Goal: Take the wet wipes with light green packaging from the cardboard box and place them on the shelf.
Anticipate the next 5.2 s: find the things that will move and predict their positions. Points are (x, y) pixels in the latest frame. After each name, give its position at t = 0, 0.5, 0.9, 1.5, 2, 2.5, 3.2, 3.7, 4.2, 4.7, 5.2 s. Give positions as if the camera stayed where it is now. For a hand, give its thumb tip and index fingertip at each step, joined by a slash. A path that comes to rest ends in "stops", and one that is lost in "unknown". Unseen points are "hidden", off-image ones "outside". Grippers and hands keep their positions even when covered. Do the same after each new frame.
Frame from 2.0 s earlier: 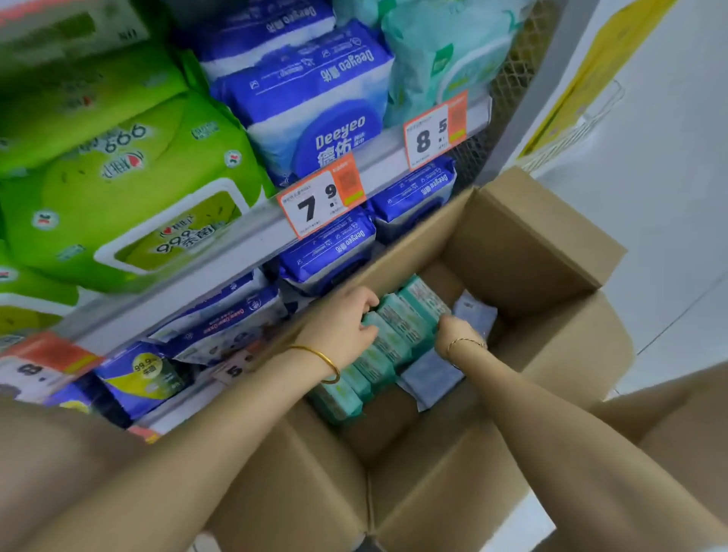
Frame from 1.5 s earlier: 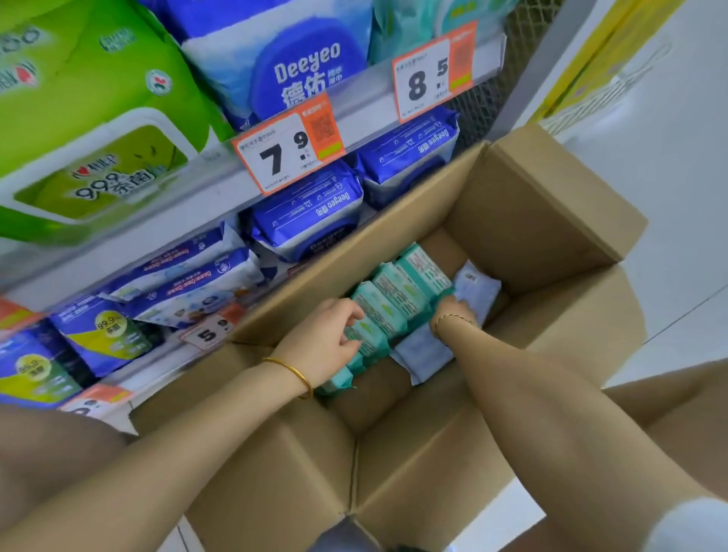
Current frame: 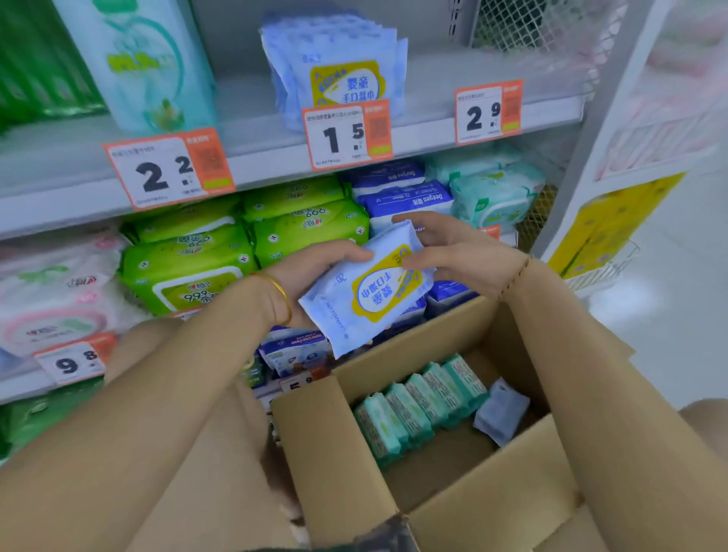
light blue wipes pack with yellow label: (369, 289) (336, 175) (349, 47) (336, 54) (345, 62) stops
light blue wipes pack with yellow label: (502, 412) (502, 412) (502, 412) (502, 412) (502, 412) (502, 412) (491, 428) (472, 442) (431, 356) (389, 312) (373, 136)
left hand: (376, 260)/(395, 274) (338, 170)/(354, 160) (321, 62)/(296, 63) (313, 69)/(276, 56) (331, 88)/(297, 50) (450, 363)/(450, 344) (450, 378)/(454, 364) (440, 382)/(442, 367) (452, 373)/(434, 329) (396, 313)/(399, 293) (348, 180)/(319, 132)
right hand: (400, 263)/(387, 228) (355, 204)/(342, 206) (386, 64)/(403, 19) (369, 51)/(394, 34) (416, 79)/(439, 37) (498, 370)/(493, 365) (493, 412)/(494, 388) (471, 418)/(497, 412) (439, 317)/(444, 335) (405, 304)/(399, 308) (407, 139)/(420, 113)

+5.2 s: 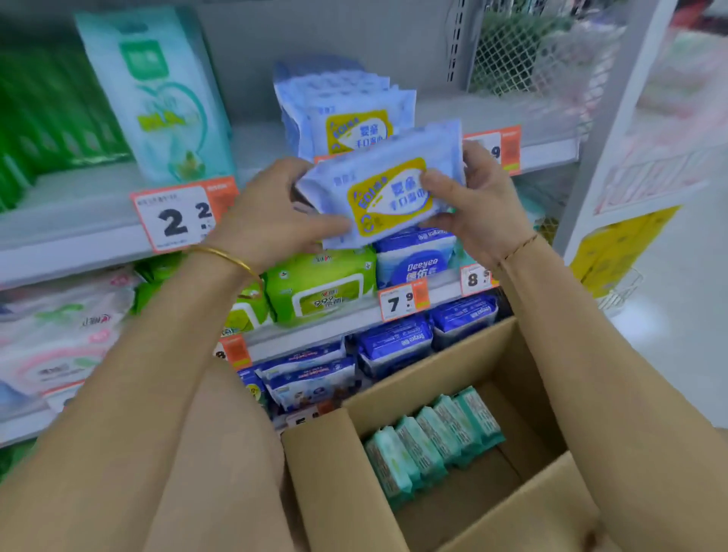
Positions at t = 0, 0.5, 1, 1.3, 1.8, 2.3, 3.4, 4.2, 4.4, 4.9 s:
light blue wipes pack with yellow label: (384, 186) (354, 101) (352, 129) stops
light green wet wipes pack: (457, 427) (457, 427) (457, 427) (457, 427) (457, 427) (458, 421) (466, 375) (468, 280) (484, 189) (487, 100)
left hand: (360, 225)/(332, 181) (308, 117)/(293, 98) (305, 138)/(292, 125) (365, 186)/(358, 149) (433, 393)/(437, 382) (443, 402)/(447, 393) (467, 357)/(481, 360) (466, 291)/(460, 275) (484, 200)/(464, 165) (472, 103)/(465, 65)
right hand: (415, 185)/(427, 162) (380, 96)/(396, 89) (383, 128)/(411, 100) (451, 174)/(454, 138) (475, 415)/(475, 404) (464, 436)/(473, 429) (503, 339)/(492, 330) (499, 264)/(489, 252) (516, 191)/(520, 167) (509, 99)/(509, 82)

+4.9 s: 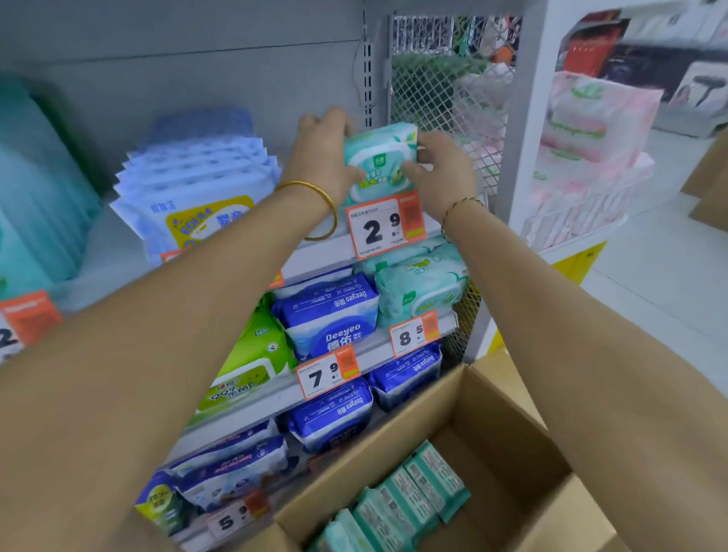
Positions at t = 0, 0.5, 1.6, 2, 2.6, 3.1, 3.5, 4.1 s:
light green wet wipes pack: (438, 480) (438, 480) (434, 477) (432, 485) (438, 482) (388, 418) (377, 416) (360, 188)
left hand: (360, 170)/(349, 130) (357, 180)/(357, 138) (364, 520)/(382, 493) (394, 492)/(402, 472) (410, 509)/(406, 448) (385, 431)/(384, 416) (368, 420)/(377, 412) (357, 187)/(320, 143)
right hand: (403, 162)/(404, 142) (427, 176)/(434, 148) (431, 491)/(451, 475) (431, 493)/(445, 480) (430, 455)/(446, 461) (428, 394)/(430, 395) (393, 411)/(389, 401) (398, 177)/(413, 143)

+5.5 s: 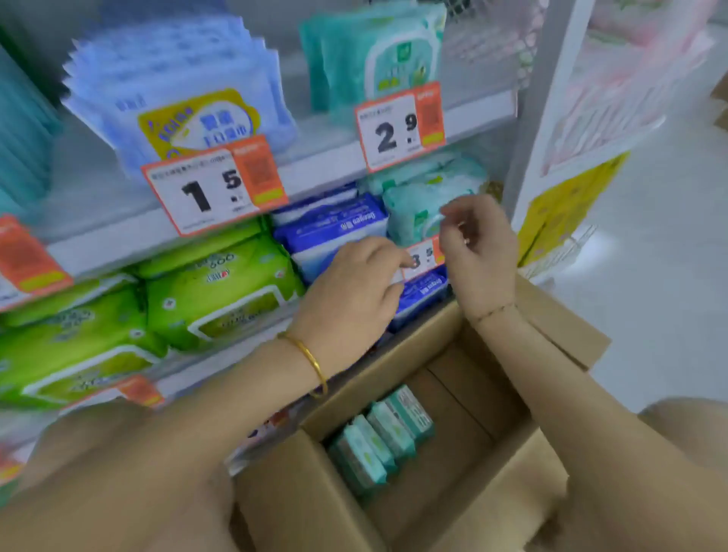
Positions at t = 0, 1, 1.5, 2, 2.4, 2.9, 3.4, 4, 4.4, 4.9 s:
light green wet wipes pack: (408, 412) (412, 412) (413, 382) (396, 367) (388, 365) (382, 337) (398, 214) outside (344, 14) (316, 27)
left hand: (401, 283)/(408, 265) (384, 394)/(388, 384) (373, 355)/(371, 391) (375, 346)/(379, 355) (370, 345)/(373, 343) (377, 353)/(379, 336) (372, 224)/(349, 169) outside (286, 5)/outside (377, 298)/(400, 278)
right hand: (449, 225)/(441, 208) (405, 424)/(422, 420) (437, 385)/(420, 354) (449, 360)/(442, 311) (403, 361)/(410, 319) (395, 365)/(391, 346) (428, 238)/(448, 167) outside outside/(385, 3) (428, 234)/(416, 214)

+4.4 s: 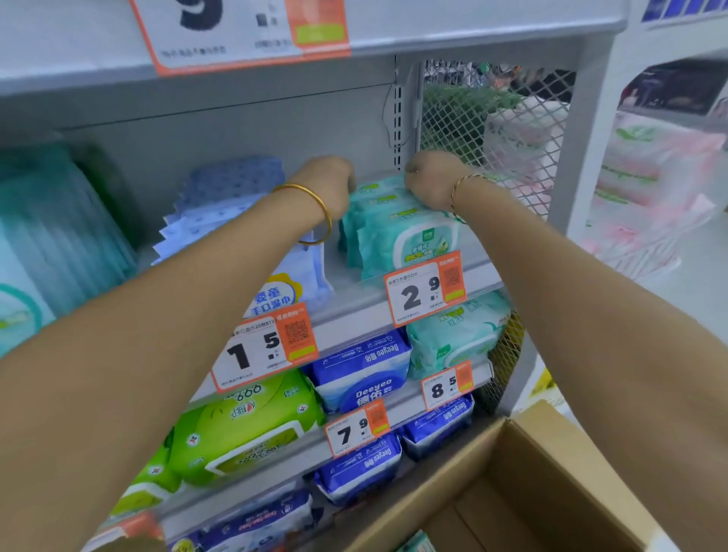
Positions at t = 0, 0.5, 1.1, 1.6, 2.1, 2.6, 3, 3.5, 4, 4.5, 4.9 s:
light green wet wipes pack: (416, 543) (416, 543) (416, 543) outside outside outside outside (430, 522) (422, 175) (367, 146) (370, 180)
left hand: (333, 193)/(345, 183) (399, 470)/(424, 444) outside outside (414, 542)/outside outside/(411, 539) outside/(428, 543) (417, 536)/(409, 502) (404, 201)/(379, 146) (335, 148)/(328, 120) (321, 184)/(343, 169)
right hand: (411, 173)/(412, 183) (452, 401)/(439, 376) outside outside outside outside/(462, 536) (440, 537)/(442, 501) (476, 542)/(453, 477) (457, 205)/(463, 163) (388, 149)/(399, 133) (406, 157)/(406, 167)

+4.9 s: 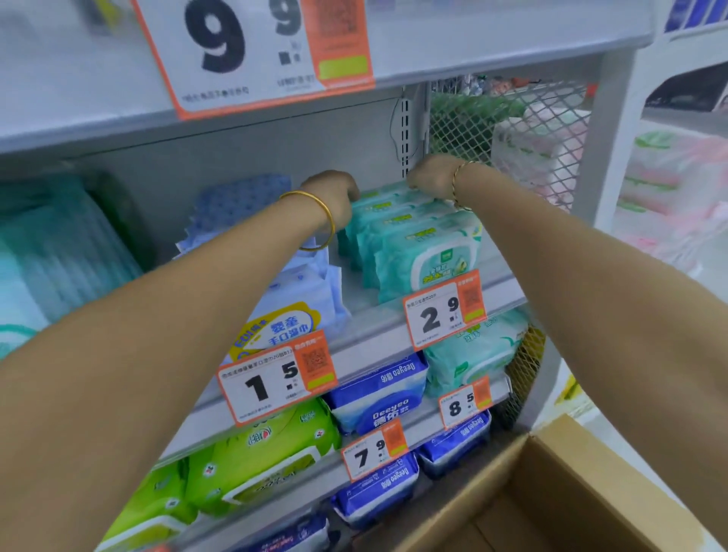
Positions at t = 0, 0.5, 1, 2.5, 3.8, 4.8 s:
light green wet wipes pack: (381, 197) (362, 203) (362, 203) (362, 203) (362, 203) hidden
light green wet wipes pack: outside outside outside (444, 548) (372, 148) hidden
left hand: (334, 205)/(354, 187) outside/(437, 523) outside (444, 532)/(451, 515) (350, 167)/(336, 133) outside
right hand: (419, 174)/(418, 183) (462, 475)/(447, 467) outside (490, 527)/(484, 511) (420, 200)/(426, 186) outside

